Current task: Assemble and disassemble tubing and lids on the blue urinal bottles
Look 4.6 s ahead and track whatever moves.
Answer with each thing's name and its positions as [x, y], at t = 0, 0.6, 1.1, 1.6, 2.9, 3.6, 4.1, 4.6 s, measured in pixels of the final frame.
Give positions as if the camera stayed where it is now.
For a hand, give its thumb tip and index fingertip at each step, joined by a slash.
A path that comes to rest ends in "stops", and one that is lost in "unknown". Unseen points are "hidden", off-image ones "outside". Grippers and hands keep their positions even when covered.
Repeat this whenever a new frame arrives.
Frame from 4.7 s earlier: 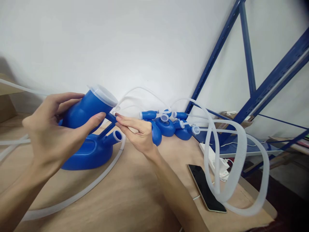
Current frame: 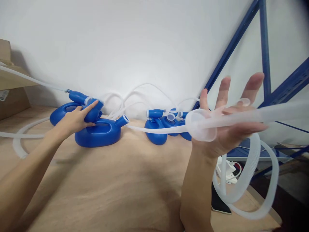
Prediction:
blue urinal bottle: [98, 133] [109, 143] [110, 144] [112, 147] stops
blue funnel attachment: [94, 111] [106, 118] [108, 119] [111, 119] [116, 117] [117, 118] stops
translucent corrugated tube: [167, 130] [163, 147] [164, 146] [67, 131] [63, 130] [68, 129] [64, 130] [71, 130]
translucent white screw lid: [200, 125] [146, 120] [144, 130] [144, 135] [141, 140] [142, 138] [143, 140] [142, 140]
left hand: [98, 119]/[93, 100] [106, 129]/[108, 106] [109, 133]/[110, 107] [114, 136]/[111, 106] [116, 131]/[117, 108] [118, 132]/[118, 109] [118, 132]/[121, 111] [116, 133]/[121, 111]
right hand: [245, 124]/[232, 107] [142, 119]/[141, 121] [139, 116]/[138, 126] [131, 119]/[124, 118] [123, 124]/[119, 126] [136, 142]/[136, 130] [141, 147]/[137, 133] [140, 149]/[138, 135]

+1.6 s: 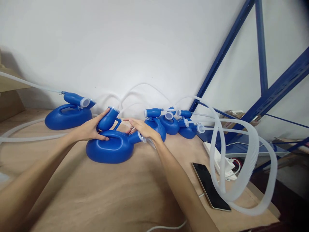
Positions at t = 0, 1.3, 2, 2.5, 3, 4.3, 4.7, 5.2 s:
blue funnel attachment: [108, 120] [113, 118] [114, 119] [116, 120] [116, 120] [118, 121] stops
translucent corrugated tube: [48, 137] [51, 136] [53, 135] [51, 136] [58, 135] [55, 136] [57, 136] [50, 137]
left hand: [111, 137]/[108, 107] [113, 132]/[113, 109] [115, 133]/[115, 110] [115, 134]/[117, 111] [114, 134]/[118, 112] [118, 134]/[120, 113] stops
right hand: [128, 119]/[121, 119] [120, 125]/[116, 127] [134, 142]/[133, 130] [139, 148]/[135, 134] [138, 150]/[135, 135] [132, 139]/[132, 140] [132, 139]/[131, 139] [132, 138]/[134, 140]

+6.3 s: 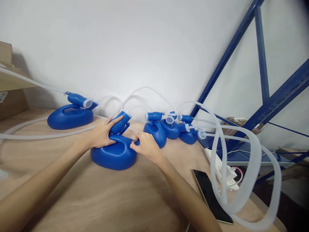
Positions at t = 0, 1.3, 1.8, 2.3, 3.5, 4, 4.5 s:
blue urinal bottle: [114, 153] [114, 154] [114, 154] [115, 154] [114, 158] [125, 149] [127, 149]
blue funnel attachment: [120, 123] [120, 123] [120, 123] [121, 123] [120, 132] [131, 127] [131, 127]
translucent corrugated tube: [51, 137] [50, 136] [53, 136] [53, 136] [31, 138] [59, 137] [52, 135]
left hand: [120, 136]/[122, 115] [119, 137]/[122, 115] [118, 137]/[122, 115] [121, 142]/[123, 116] [119, 129]/[118, 120] unknown
right hand: [133, 142]/[134, 143] [133, 141]/[135, 145] [134, 143]/[136, 145] [133, 146]/[131, 141] [131, 144]/[129, 135] [138, 139]/[139, 134] [133, 137]/[143, 122]

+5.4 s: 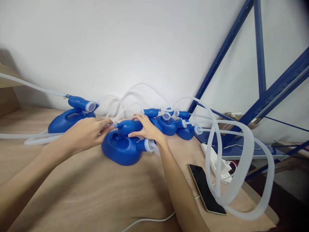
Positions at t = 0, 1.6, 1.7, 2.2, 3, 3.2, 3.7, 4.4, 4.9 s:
translucent corrugated tube: [43, 135] [36, 137] [38, 136] [49, 133] [34, 138] [47, 138] [47, 138] [47, 138] [63, 136]
small metal hose clamp: hidden hidden hidden hidden hidden [77, 134] [78, 135] [85, 132] [111, 126]
left hand: [114, 127]/[111, 128] [114, 126]/[111, 123] [111, 126]/[107, 124] [115, 125]/[111, 132] [100, 134]/[92, 138] [91, 147]/[84, 150] [80, 132]/[85, 142] [96, 132]/[89, 143] [117, 129]/[107, 136]
right hand: [127, 135]/[129, 120] [122, 137]/[125, 120] [122, 137]/[126, 120] [123, 140]/[124, 121] [120, 139]/[123, 121] stops

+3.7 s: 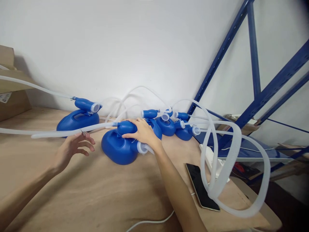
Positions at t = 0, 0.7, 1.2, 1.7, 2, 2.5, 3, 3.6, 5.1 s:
translucent corrugated tube: [56, 134] [56, 134] [70, 132] [66, 133] [64, 134] [68, 132] [66, 133] [67, 133] [60, 135]
small metal hose clamp: [83, 133] [90, 130] [112, 125] stops
left hand: [85, 130]/[89, 139] [99, 130]/[93, 140] [118, 128]/[109, 134] [118, 128]/[112, 137] [117, 128]/[114, 135] [117, 126]/[111, 133] [118, 127]/[113, 133] [120, 127]/[114, 135] [114, 128]/[107, 124]

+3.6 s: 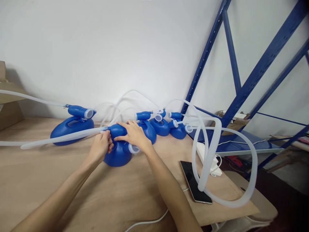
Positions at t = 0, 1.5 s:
translucent corrugated tube: [58, 139] [51, 142]
left hand: [112, 130]/[106, 138] [106, 132]/[99, 128]

